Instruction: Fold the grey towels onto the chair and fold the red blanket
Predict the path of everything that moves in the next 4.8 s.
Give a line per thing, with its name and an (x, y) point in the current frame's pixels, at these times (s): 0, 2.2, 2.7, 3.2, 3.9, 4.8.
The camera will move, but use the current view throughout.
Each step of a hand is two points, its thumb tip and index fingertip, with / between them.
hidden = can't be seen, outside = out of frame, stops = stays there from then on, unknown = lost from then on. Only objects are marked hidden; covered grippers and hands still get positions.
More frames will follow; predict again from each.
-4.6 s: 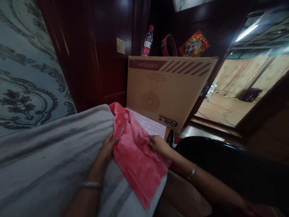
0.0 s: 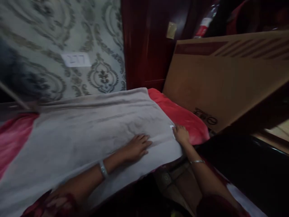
grey striped towel: (99, 130) (109, 133) (107, 131) (108, 132) stops
right hand: (173, 127)/(174, 125) (154, 110)/(153, 108) (152, 109)/(152, 107) (130, 119)/(127, 118) (130, 115)/(130, 116) (139, 113)/(139, 113)

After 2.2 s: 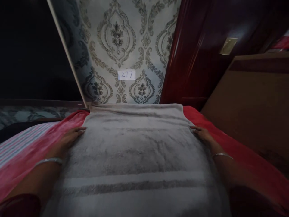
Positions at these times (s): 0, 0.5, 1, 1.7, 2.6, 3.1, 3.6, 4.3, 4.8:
grey striped towel: (138, 142) (141, 140) (138, 141) (136, 144) (138, 144) (142, 140) (141, 139) (136, 185) (134, 182)
right hand: (193, 130)/(191, 127) (190, 128)/(190, 125) (161, 133)/(158, 131) (163, 129)/(162, 130) (173, 129)/(173, 130) (195, 127)/(191, 121) (186, 131)/(181, 128) (215, 133)/(209, 129) unknown

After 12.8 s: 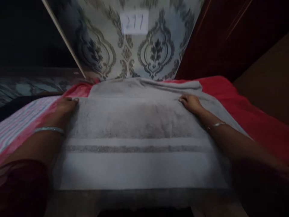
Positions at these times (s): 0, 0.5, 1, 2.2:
grey striped towel: (138, 136) (134, 135) (131, 137) (151, 132)
right hand: (179, 101)/(178, 102) (175, 114)/(174, 105) (171, 111)/(168, 104) (169, 120)/(166, 107)

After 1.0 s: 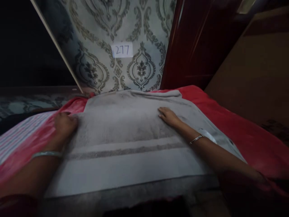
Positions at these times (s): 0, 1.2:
grey striped towel: (126, 142) (143, 134)
right hand: (159, 115)/(157, 109) (157, 122)/(154, 112)

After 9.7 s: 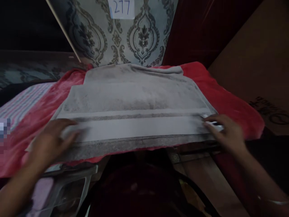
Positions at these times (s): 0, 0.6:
right hand: (206, 123)/(205, 122) (168, 135)/(162, 133)

